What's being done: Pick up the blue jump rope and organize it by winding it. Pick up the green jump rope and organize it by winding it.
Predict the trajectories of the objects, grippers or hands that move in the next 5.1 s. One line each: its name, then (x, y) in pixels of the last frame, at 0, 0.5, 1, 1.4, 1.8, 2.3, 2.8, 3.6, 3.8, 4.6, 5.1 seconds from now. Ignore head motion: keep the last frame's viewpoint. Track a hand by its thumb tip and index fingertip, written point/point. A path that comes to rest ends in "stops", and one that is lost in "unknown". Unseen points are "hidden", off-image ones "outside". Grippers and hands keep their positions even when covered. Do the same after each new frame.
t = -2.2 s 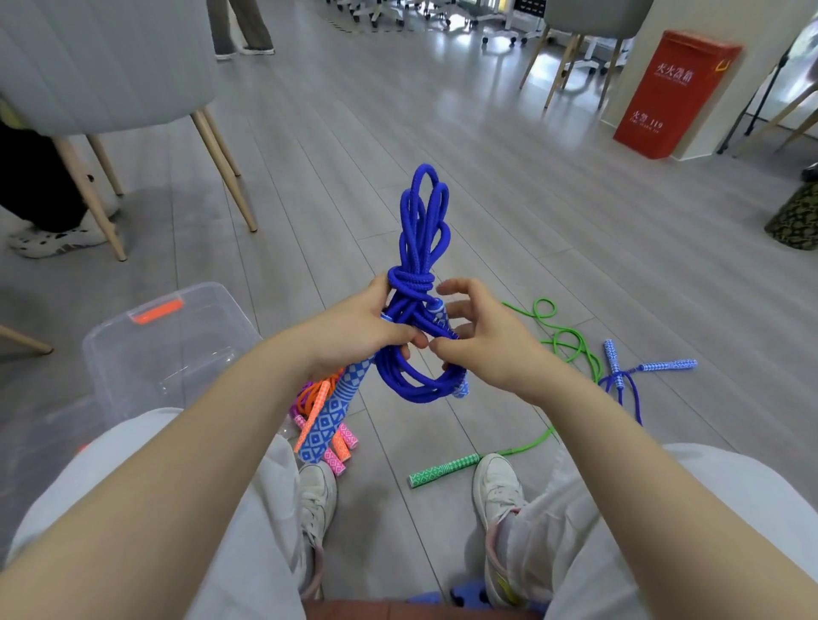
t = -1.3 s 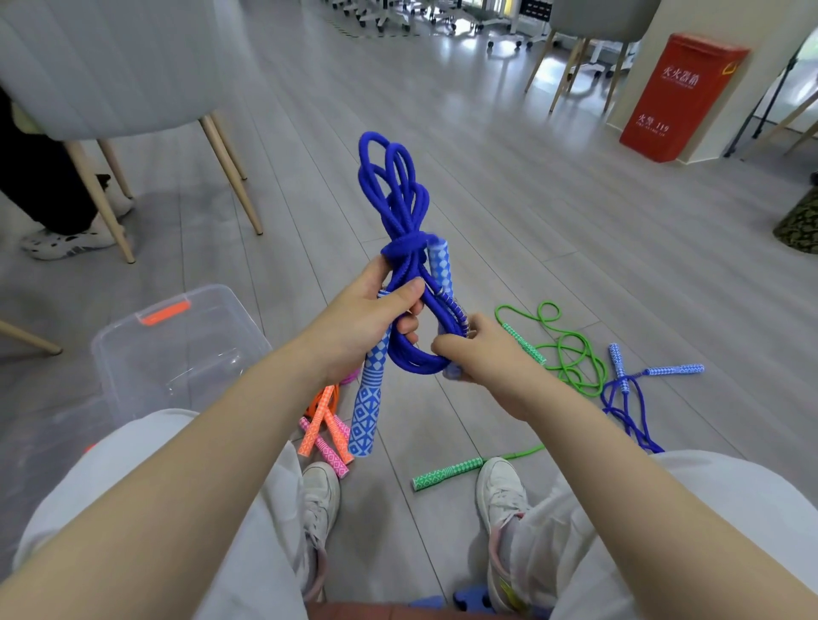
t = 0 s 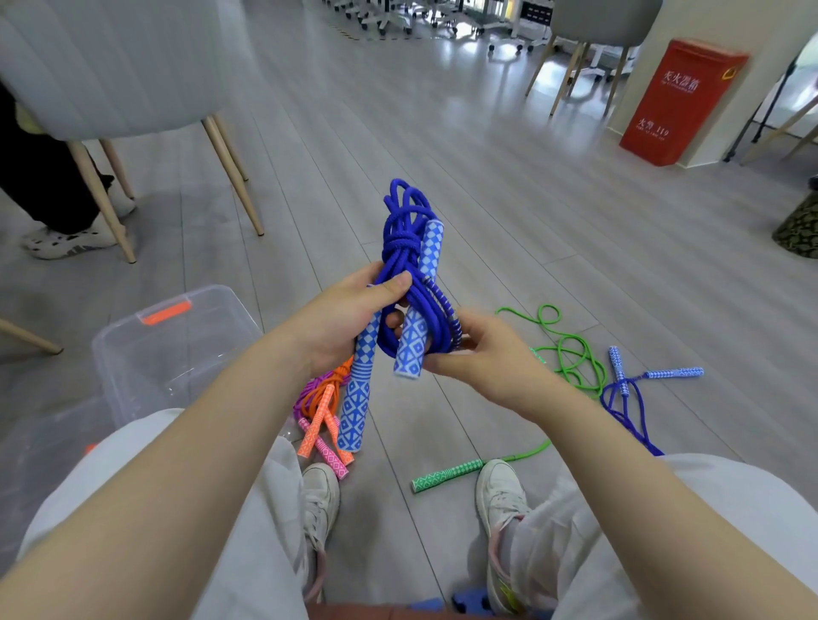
blue jump rope: (403, 266) (391, 260) (363, 250) (359, 286) (349, 295) (334, 275) (344, 270) (390, 296) (401, 282) (381, 342) (361, 371)
left hand: (412, 277)/(418, 278) (407, 272)/(404, 263) (373, 254)/(375, 252) (341, 216)/(362, 229) (343, 231)/(337, 246) (283, 207)/(291, 226) (272, 207)/(285, 222) (388, 227)/(386, 249) (412, 238)/(409, 251) (381, 363)/(377, 355) (349, 393)/(352, 365)
right hand: (422, 360)/(413, 326) (412, 332)/(424, 343) (410, 367)/(420, 372) (433, 343)/(446, 356) (434, 333)/(482, 363) (444, 335)/(488, 363) (461, 335)/(503, 362) (381, 317)/(392, 310) (392, 289)/(401, 301) (390, 347)/(390, 347) (417, 452)/(419, 437)

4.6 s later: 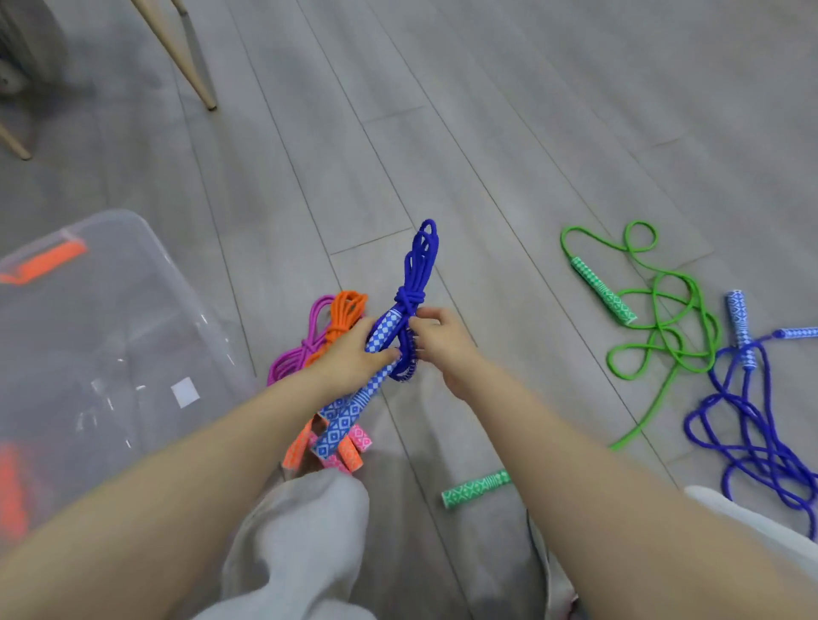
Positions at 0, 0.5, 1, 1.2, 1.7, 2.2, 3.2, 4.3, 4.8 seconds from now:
blue jump rope: (395, 320) (366, 347) (370, 345) (359, 374) stops
green jump rope: (665, 326) (665, 326) (659, 333) (664, 338) (603, 377) (652, 328) (671, 281) (493, 264) (423, 241)
left hand: (397, 351)/(389, 337) (350, 379)/(353, 335) (364, 395)/(379, 357) (392, 401)/(403, 359) (478, 371)/(481, 310) (463, 344)/(398, 295) unknown
right hand: (411, 322)/(411, 319) (451, 466)/(451, 436) (476, 460)/(454, 435) (463, 421)/(449, 395) (468, 365)/(471, 305) outside unknown

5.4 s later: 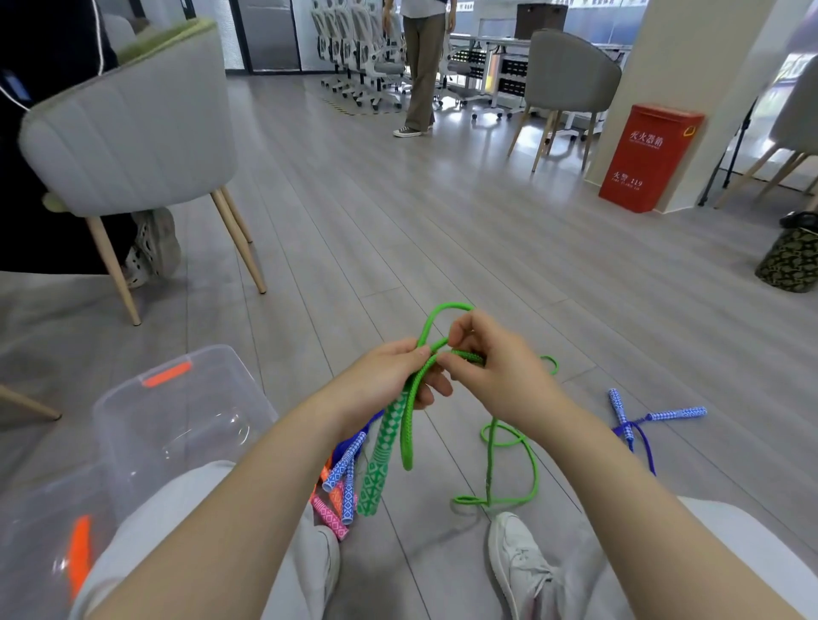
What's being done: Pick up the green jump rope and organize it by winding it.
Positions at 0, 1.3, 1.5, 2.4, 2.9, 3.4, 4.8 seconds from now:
green jump rope: (415, 377) (407, 347) (409, 349) (347, 339) (411, 370) (393, 342) (383, 332)
left hand: (431, 346)/(448, 366) (422, 320)/(426, 339) (434, 337)/(436, 350) (354, 305)/(354, 311) (427, 341)/(445, 351) (406, 317)/(413, 329) (394, 305)/(410, 328)
right hand: (440, 355)/(453, 347) (438, 352)/(436, 361) (427, 368)/(421, 376) (498, 322)/(493, 328) (432, 346)/(428, 347) (452, 379)/(434, 348) (433, 415)/(417, 380)

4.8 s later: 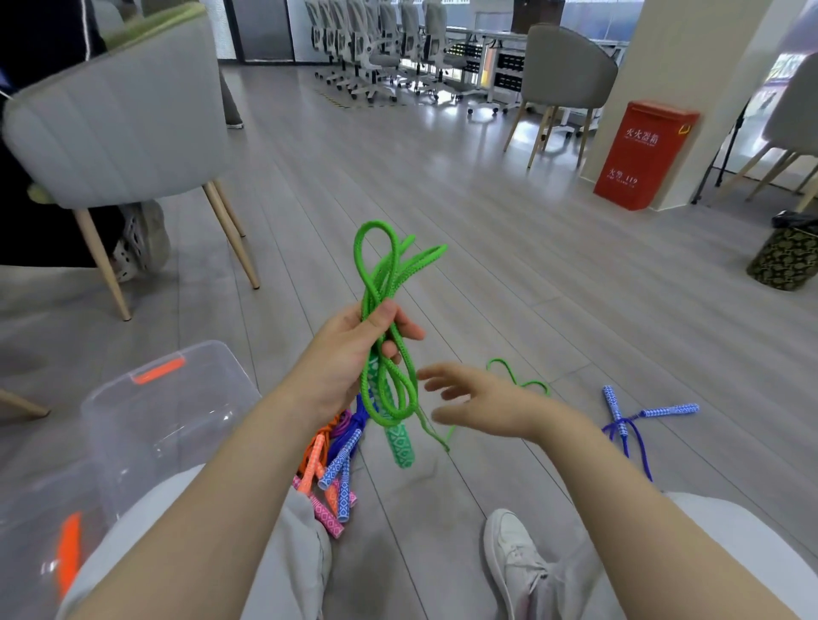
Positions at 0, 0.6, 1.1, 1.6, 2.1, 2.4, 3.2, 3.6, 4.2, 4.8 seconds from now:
green jump rope: (383, 330) (348, 317) (321, 329) (413, 351) (403, 344) (353, 322) (422, 352) (359, 321) (325, 326) (411, 355)
left hand: (395, 302)/(411, 326) (352, 287)/(368, 302) (322, 295)/(323, 297) (418, 338)/(439, 345) (417, 324)/(421, 338) (356, 283)/(364, 295) (439, 355)/(449, 350) (368, 289)/(373, 294) (334, 302)/(340, 312) (429, 347)/(439, 356)
right hand: (432, 414)/(416, 378) (471, 363)/(479, 372) (512, 324)/(501, 335) (446, 337)/(431, 346) (458, 354)/(459, 356) (493, 370)/(491, 378) (442, 328)/(455, 332) (413, 386)/(396, 425) (461, 345)/(450, 353) (436, 350)/(441, 370)

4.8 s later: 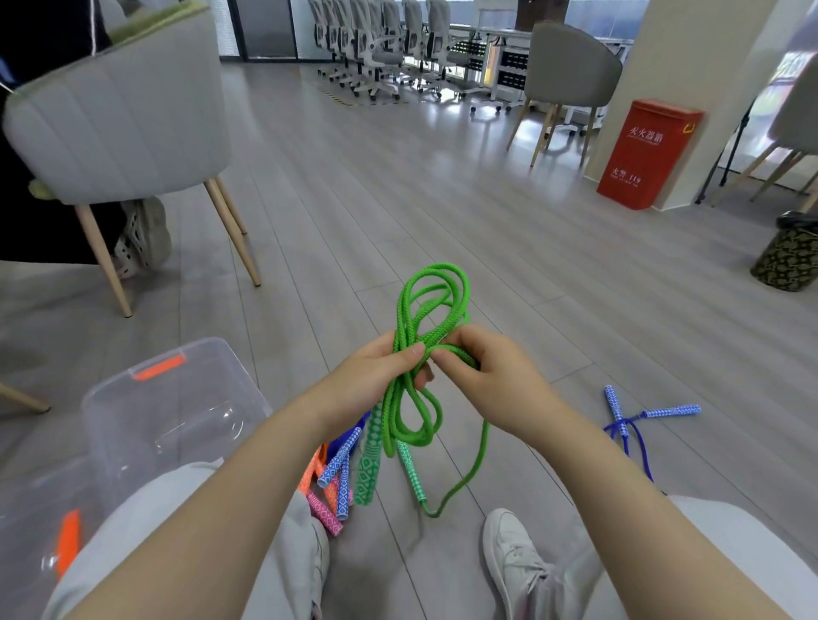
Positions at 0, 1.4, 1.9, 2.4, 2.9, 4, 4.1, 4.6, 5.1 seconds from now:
green jump rope: (410, 354) (418, 352) (413, 354) (359, 317) (284, 299) (413, 386) (423, 418) (418, 392) (400, 362)
left hand: (429, 346)/(438, 355) (451, 371)/(438, 340) (429, 344)/(427, 359) (362, 292)/(371, 301) (288, 276)/(289, 280) (417, 388)/(423, 393) (428, 422)/(436, 428) (401, 400)/(397, 386) (425, 376)/(407, 371)
right hand: (435, 349)/(441, 369) (443, 333)/(456, 328) (460, 321)/(463, 332) (425, 440)/(417, 444) (464, 377)/(459, 392) (518, 340)/(513, 356) (514, 327)/(508, 343) (421, 318)/(423, 332) (453, 458)/(447, 463)

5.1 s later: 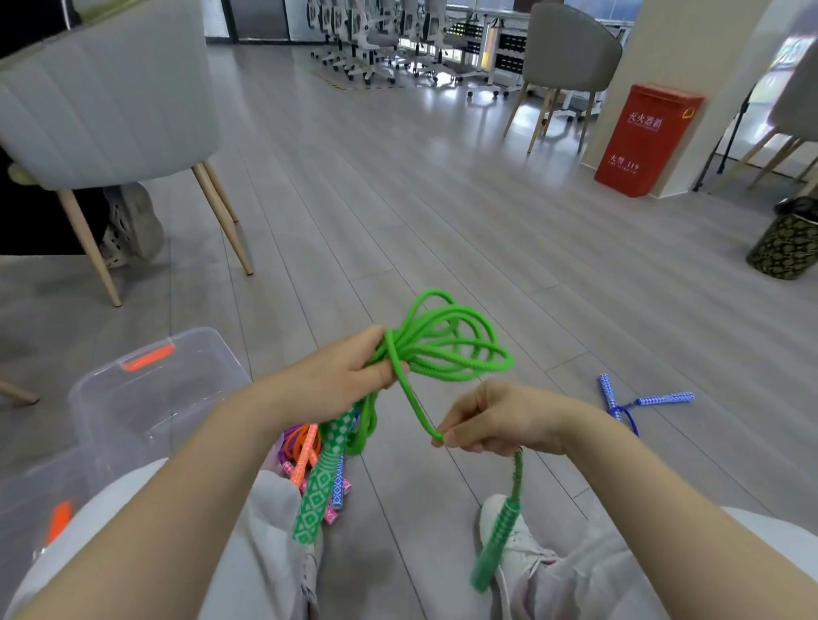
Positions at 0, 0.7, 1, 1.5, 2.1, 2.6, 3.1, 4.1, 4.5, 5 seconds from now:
green jump rope: (391, 352) (433, 432) (430, 411) (450, 430) (455, 415) (426, 406) (397, 347) (406, 394) (422, 468) (407, 404)
left hand: (416, 366)/(399, 361) (431, 442)/(415, 433) (429, 415)/(412, 410) (454, 443)/(431, 431) (456, 432)/(432, 410) (432, 415)/(413, 400) (398, 359)/(378, 363) (393, 410)/(414, 398) (409, 475)/(422, 460) (399, 411)/(390, 406)
right hand: (446, 448)/(439, 453) (432, 371)/(438, 380) (436, 342)/(448, 355) (443, 355)/(460, 362) (446, 351)/(468, 360) (405, 346)/(422, 356) (412, 362)/(416, 378) (412, 426)/(419, 449) (418, 433)/(432, 427) (418, 381)/(414, 400)

